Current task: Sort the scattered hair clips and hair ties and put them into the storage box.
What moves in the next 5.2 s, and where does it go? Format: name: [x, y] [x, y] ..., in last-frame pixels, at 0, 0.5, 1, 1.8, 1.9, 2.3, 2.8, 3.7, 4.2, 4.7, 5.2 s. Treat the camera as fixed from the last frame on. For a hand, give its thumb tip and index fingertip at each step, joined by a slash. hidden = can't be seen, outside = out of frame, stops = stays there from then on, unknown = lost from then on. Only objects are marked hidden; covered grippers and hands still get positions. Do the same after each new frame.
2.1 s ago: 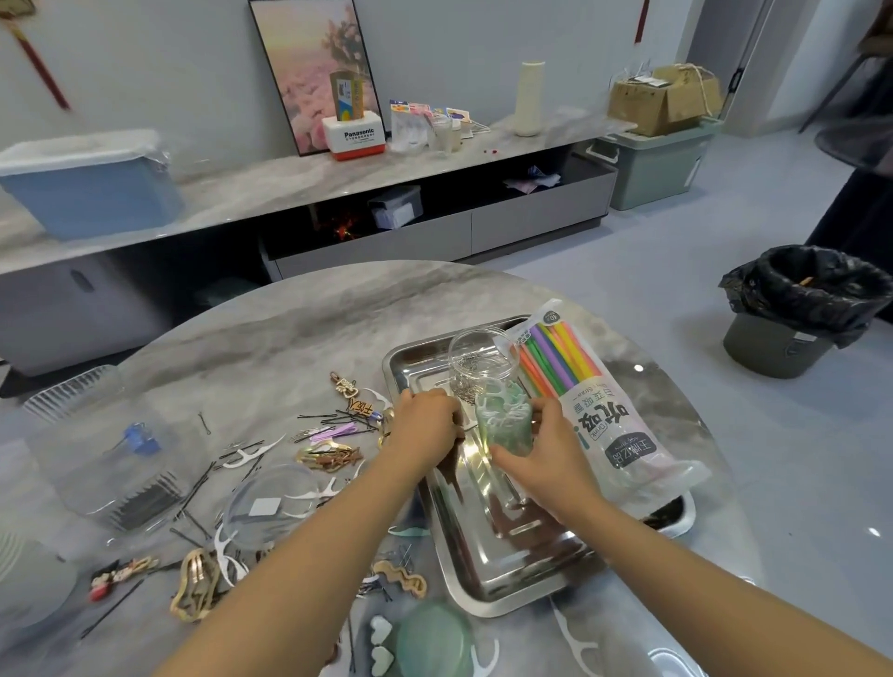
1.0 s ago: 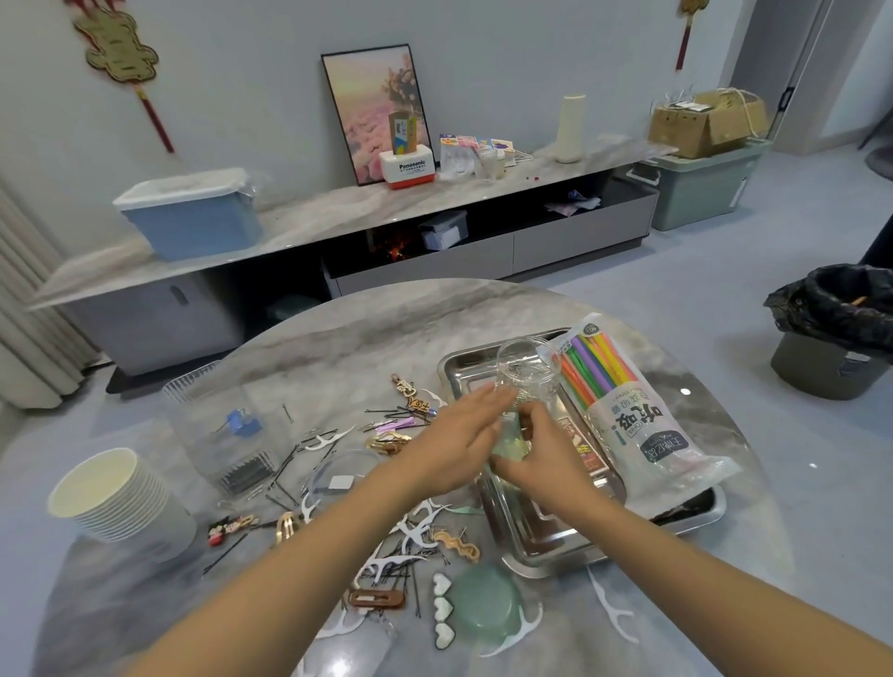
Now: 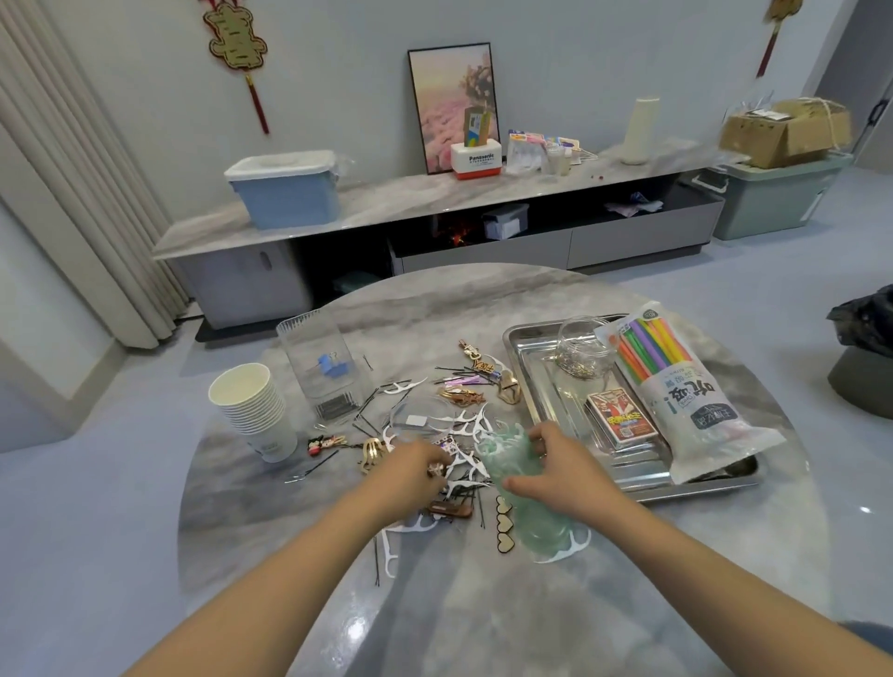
translucent green jar: [511, 458] [508, 456] [511, 463] [496, 456] [494, 457] [476, 475] [478, 472] [484, 479] [473, 483] [476, 471] [468, 474]
white floss pick: [412, 528] [412, 528] [412, 528] [412, 528] [412, 528] [418, 526] [395, 514] [418, 461] [439, 436] hidden hidden
white floss pick: hidden hidden [432, 433] [481, 414] hidden hidden hidden hidden hidden hidden hidden
left hand: [442, 472]/[453, 456] [457, 478]/[454, 467] [456, 430]/[458, 431] [476, 420]/[486, 402] [447, 412]/[460, 397] [397, 527]/[394, 518] [385, 496]/[393, 497] [413, 456]/[415, 465] [429, 416]/[443, 416] [439, 428]/[451, 403] [429, 437]/[434, 402]
right hand: [496, 480]/[520, 432] [499, 478]/[518, 435] [505, 482]/[515, 432] [488, 481]/[501, 434] [484, 482]/[499, 431] [468, 505]/[482, 446] [472, 501]/[487, 445] [477, 506]/[490, 455] [467, 511]/[477, 453] [468, 497]/[481, 448] [461, 501]/[478, 451]

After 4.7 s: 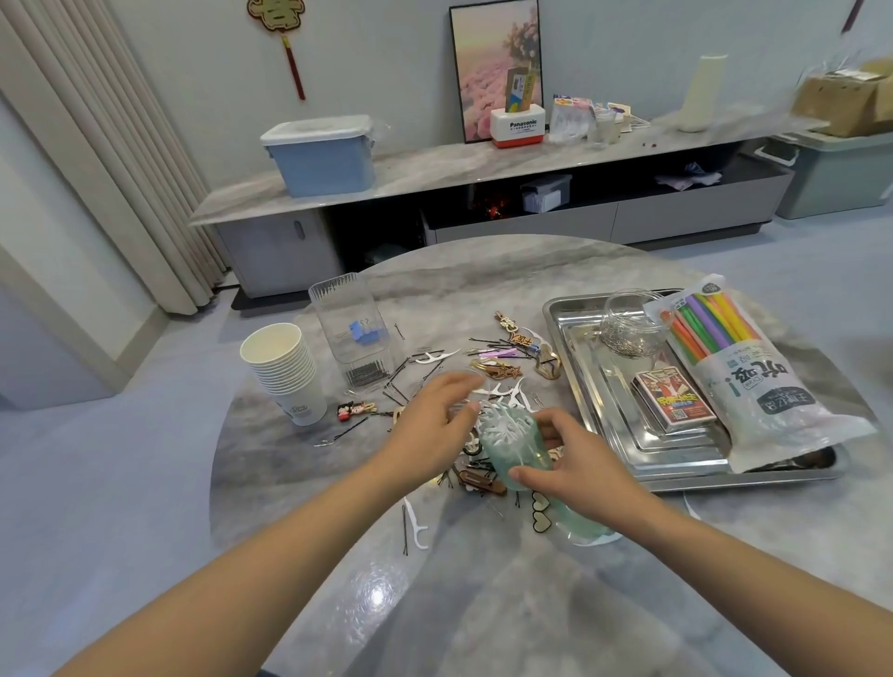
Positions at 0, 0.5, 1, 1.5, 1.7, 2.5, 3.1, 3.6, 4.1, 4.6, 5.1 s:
translucent green jar: [513, 444] [505, 447] [496, 466] [498, 469] [507, 459] [508, 456] [541, 433] [535, 443] stops
white floss pick: [416, 526] [416, 526] [416, 526] [420, 538] [446, 499] [493, 417] hidden hidden hidden hidden hidden
white floss pick: hidden hidden hidden hidden hidden hidden hidden [447, 456] [451, 457] [446, 442] [493, 406]
left hand: [476, 396]/[488, 371] [465, 404]/[471, 368] [423, 529]/[433, 508] [421, 518]/[426, 523] [443, 482]/[449, 490] [494, 412]/[489, 409] [488, 399]/[504, 361] [454, 466]/[446, 432] [451, 458]/[457, 439] [438, 420]/[446, 419] [478, 396]/[493, 390]
right hand: [504, 470]/[520, 420] [496, 474]/[515, 423] [487, 491]/[506, 438] [491, 494]/[507, 438] [498, 484]/[516, 431] [499, 480]/[518, 431] [528, 454]/[555, 411] [521, 465]/[546, 420] [521, 471]/[544, 426] [519, 475]/[541, 426] [522, 470]/[541, 415]

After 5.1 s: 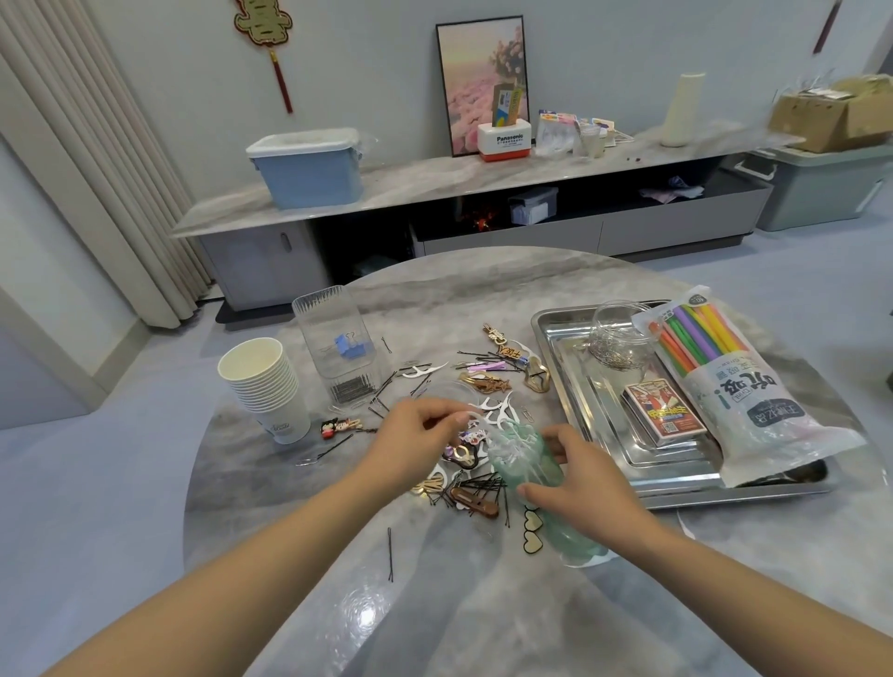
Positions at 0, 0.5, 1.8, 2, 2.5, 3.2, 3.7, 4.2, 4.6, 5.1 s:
translucent green jar: [523, 461] [519, 454] [516, 464] [513, 464] [508, 460] [509, 451] [503, 451] [507, 453] [510, 454] [535, 419]
white floss pick: hidden hidden [468, 409] [487, 430] hidden hidden hidden hidden hidden hidden
white floss pick: hidden hidden hidden hidden hidden [417, 439] [415, 452] [430, 443] [483, 424] hidden
left hand: [465, 412]/[481, 406] [485, 413]/[496, 373] [451, 397]/[460, 396] [475, 425]/[484, 423] [439, 409]/[448, 391] [432, 457]/[424, 423] [431, 481]/[425, 437] [434, 439]/[432, 438] [483, 415]/[485, 409] [490, 393]/[512, 363]
right hand: [512, 489]/[531, 431] [509, 478]/[530, 429] [507, 492]/[527, 434] [503, 493]/[521, 436] [497, 485]/[520, 436] [496, 472]/[519, 427] [492, 474]/[516, 427] [494, 477]/[517, 429] [496, 476]/[517, 429] [517, 438]/[548, 406]

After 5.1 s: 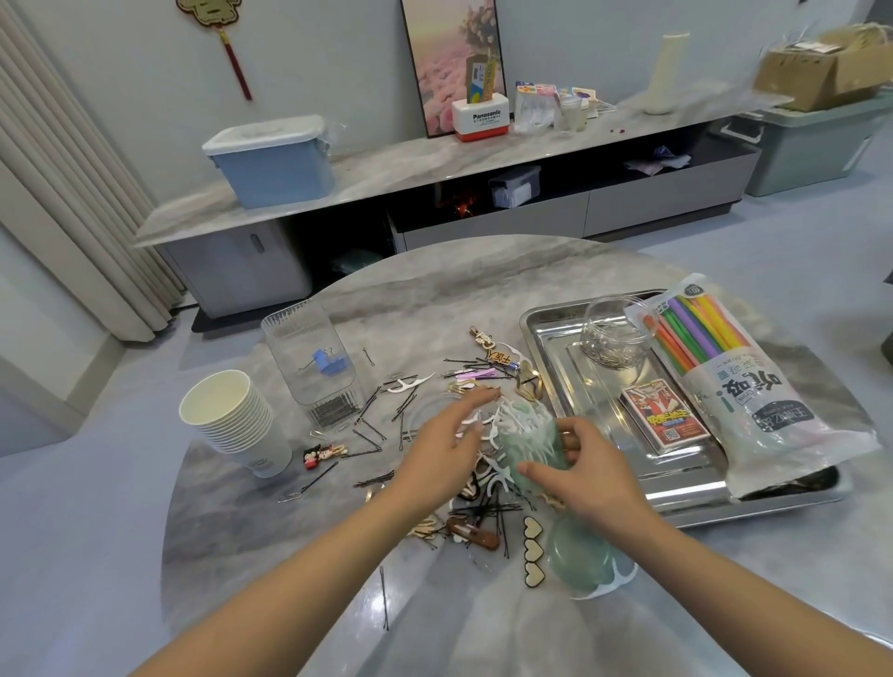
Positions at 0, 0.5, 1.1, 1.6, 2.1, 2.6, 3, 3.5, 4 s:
translucent green jar: [530, 441] [542, 435] [539, 441] [540, 440] [539, 445] [544, 443] [547, 440] [552, 440] [562, 429]
white floss pick: hidden [461, 440] [482, 435] [494, 432] [509, 380] [530, 406] hidden hidden hidden
left hand: [480, 418]/[502, 383] [441, 444]/[445, 434] [471, 438]/[479, 425] [474, 435]/[476, 433] [496, 368]/[499, 357] [538, 404]/[535, 399] [552, 411]/[545, 340] [541, 419]/[565, 370] [562, 428]/[576, 357]
right hand: [512, 464]/[543, 425] [523, 460]/[557, 417] [522, 469]/[552, 427] [523, 465]/[552, 422] [522, 468]/[552, 426] [524, 466]/[553, 424] [524, 461]/[552, 414] [528, 457]/[560, 417] [540, 446]/[569, 403]

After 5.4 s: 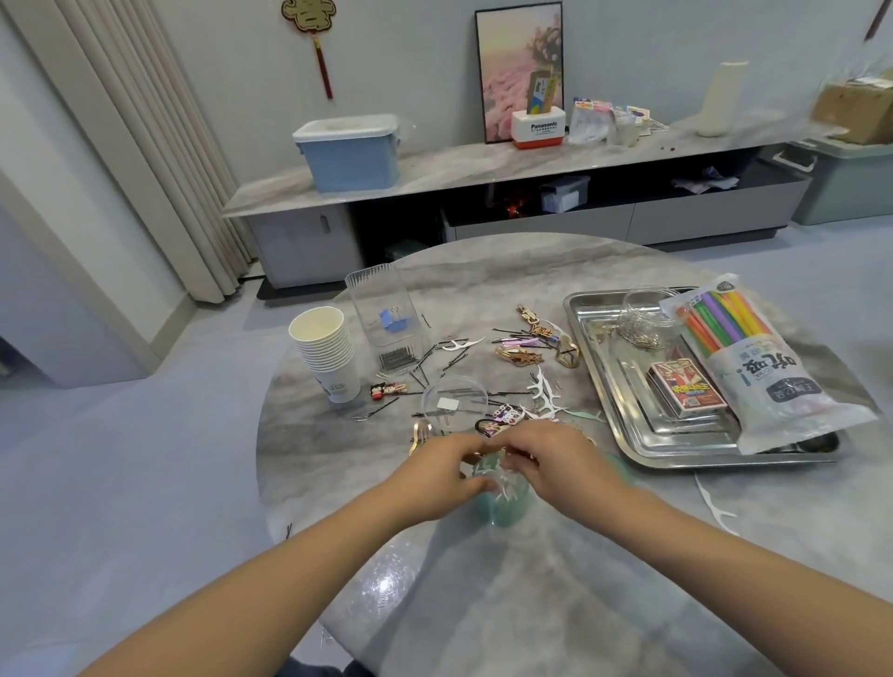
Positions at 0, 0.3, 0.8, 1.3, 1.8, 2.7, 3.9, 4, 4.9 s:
white floss pick: [714, 508] [714, 508] [714, 508] [714, 508] [714, 508] hidden [681, 497] [679, 503] [540, 431]
white floss pick: [624, 509] [624, 509] [624, 509] [624, 509] [624, 509] [624, 509] [631, 529] [630, 535] [507, 424]
left hand: [497, 479]/[509, 444] [511, 475]/[512, 445] [517, 459]/[515, 451] [478, 466]/[477, 471] [483, 462]/[477, 460] [592, 462]/[601, 462] [621, 518]/[623, 511] [615, 525]/[618, 517] [501, 425]/[501, 424]
right hand: [503, 456]/[484, 442] [506, 443]/[500, 430] [524, 408]/[523, 401] [480, 442]/[471, 435] [488, 442]/[480, 439] [654, 479]/[639, 477] [694, 502]/[691, 508] [694, 503]/[691, 509] [554, 429]/[537, 421]

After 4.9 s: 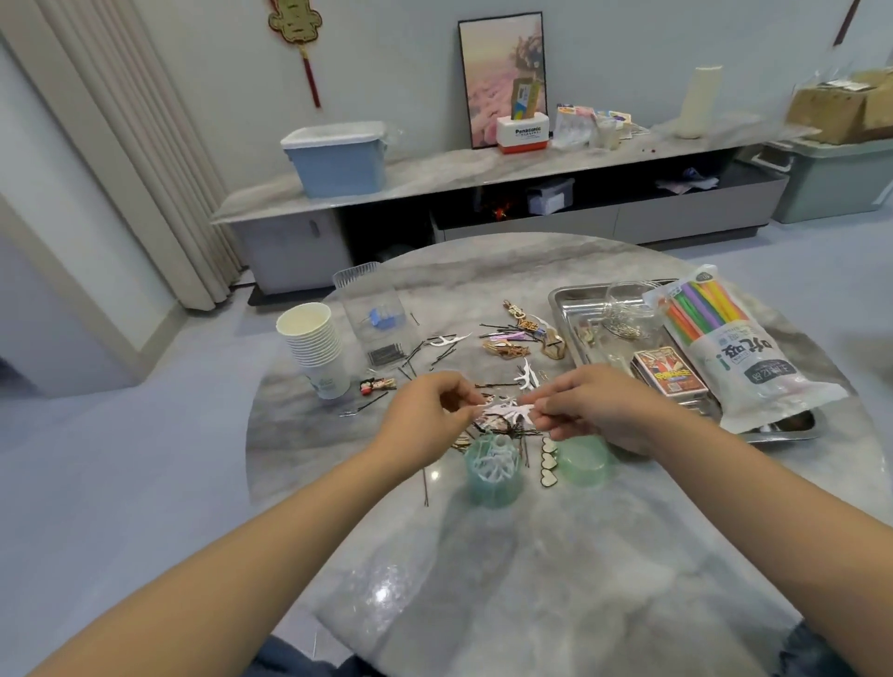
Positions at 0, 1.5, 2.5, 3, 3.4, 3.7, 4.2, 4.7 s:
translucent green jar: [494, 470] [494, 470] [496, 468] [476, 364] [466, 354] [472, 358] [481, 361] [484, 352]
white floss pick: [527, 375] [527, 375] [527, 375] [525, 368] [524, 363] [515, 374] [495, 340] hidden
left hand: [485, 408]/[484, 407] [478, 438]/[491, 428] [496, 485]/[496, 425] [487, 381]/[474, 332] [480, 370]/[454, 312] [488, 375]/[460, 317] [496, 378]/[479, 338] [501, 367]/[483, 328]
right hand: [537, 411]/[520, 403] [481, 425]/[473, 408] [520, 428]/[503, 443] [527, 365]/[514, 356] [517, 374]/[534, 377] [523, 386]/[530, 387] [515, 322]/[508, 321] [497, 326]/[484, 314]

